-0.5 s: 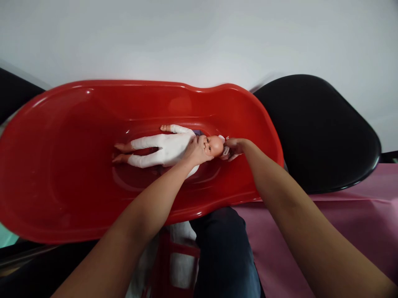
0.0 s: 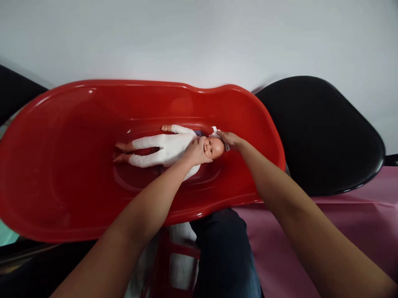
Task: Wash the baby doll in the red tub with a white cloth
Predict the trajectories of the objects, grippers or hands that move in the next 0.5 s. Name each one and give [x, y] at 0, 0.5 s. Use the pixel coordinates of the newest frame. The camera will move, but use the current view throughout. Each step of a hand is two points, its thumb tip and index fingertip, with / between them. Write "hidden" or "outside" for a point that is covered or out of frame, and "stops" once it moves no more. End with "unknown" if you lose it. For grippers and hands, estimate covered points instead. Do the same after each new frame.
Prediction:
white cloth with yellow print: [219, 137] [220, 150]
left hand: [211, 160]/[206, 141] [210, 151]/[199, 134]

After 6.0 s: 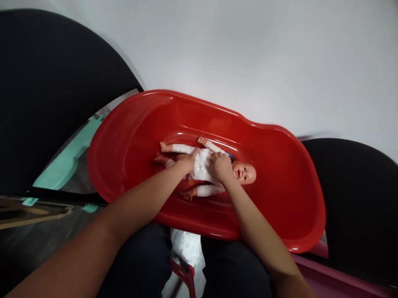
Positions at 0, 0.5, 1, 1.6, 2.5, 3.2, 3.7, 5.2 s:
white cloth with yellow print: [207, 161] [210, 161] [211, 162] [208, 161] [218, 160] [207, 161] [213, 148] [207, 167]
right hand: [215, 159]/[215, 156] [216, 160]/[215, 157] [215, 160]/[214, 157] [208, 162]/[205, 155] [220, 156]/[220, 153] [213, 157]/[211, 155] [218, 151]/[217, 148] [212, 171]/[214, 168]

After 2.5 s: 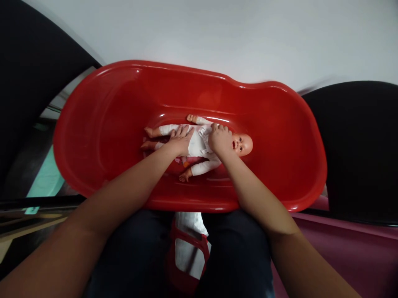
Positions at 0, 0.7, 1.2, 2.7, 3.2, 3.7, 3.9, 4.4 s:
white cloth with yellow print: [210, 136] [198, 140] [202, 123] [199, 145] [208, 140] [199, 147] [195, 150] [206, 134]
right hand: [212, 131]/[212, 128] [204, 133]/[202, 133] [208, 125]/[207, 123] [204, 148]/[207, 145] [211, 147]/[215, 141] unknown

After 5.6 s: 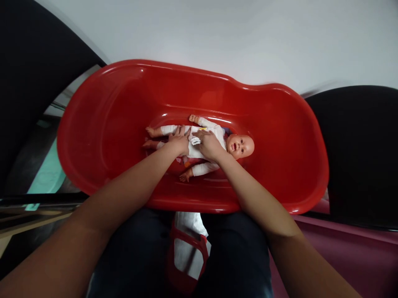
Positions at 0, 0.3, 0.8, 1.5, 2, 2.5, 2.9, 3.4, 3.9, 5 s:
white cloth with yellow print: [197, 139] [213, 120] [199, 135] [197, 143] [203, 135] [199, 135] [199, 127] [203, 128] [195, 116] [188, 131]
left hand: [185, 159]/[193, 127] [186, 160]/[192, 126] [188, 158]/[191, 126] [186, 155]/[188, 125] [199, 140]/[208, 125] [193, 133]/[199, 118] [193, 124]/[194, 121] [201, 129]/[202, 122] [193, 125]/[194, 108] [184, 136]/[186, 126]
right hand: [197, 142]/[191, 135] [214, 128]/[208, 117] [198, 142]/[195, 130] [192, 154]/[189, 149] [207, 134]/[205, 129] [203, 134]/[204, 122] [205, 124]/[205, 123] [205, 125]/[205, 126] [205, 121]/[204, 122] [198, 144]/[202, 129]

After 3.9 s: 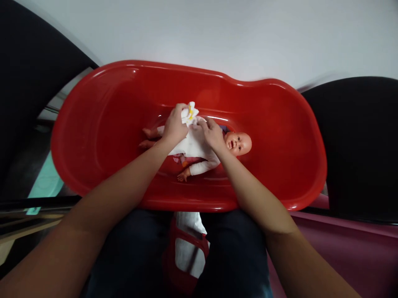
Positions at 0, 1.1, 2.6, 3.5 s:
white cloth with yellow print: [190, 115] [185, 131] hidden [185, 129]
left hand: [189, 124]/[189, 107] [181, 136]/[182, 126] unknown
right hand: [200, 120]/[199, 120] [195, 143]/[199, 127] stops

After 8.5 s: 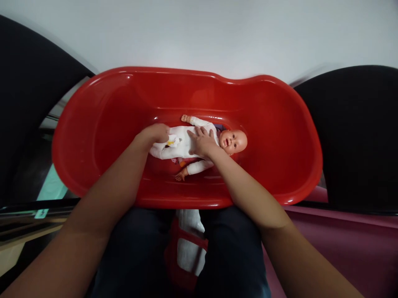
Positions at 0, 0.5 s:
white cloth with yellow print: [167, 144] [180, 133]
left hand: [169, 138]/[169, 136] [179, 136]/[179, 124]

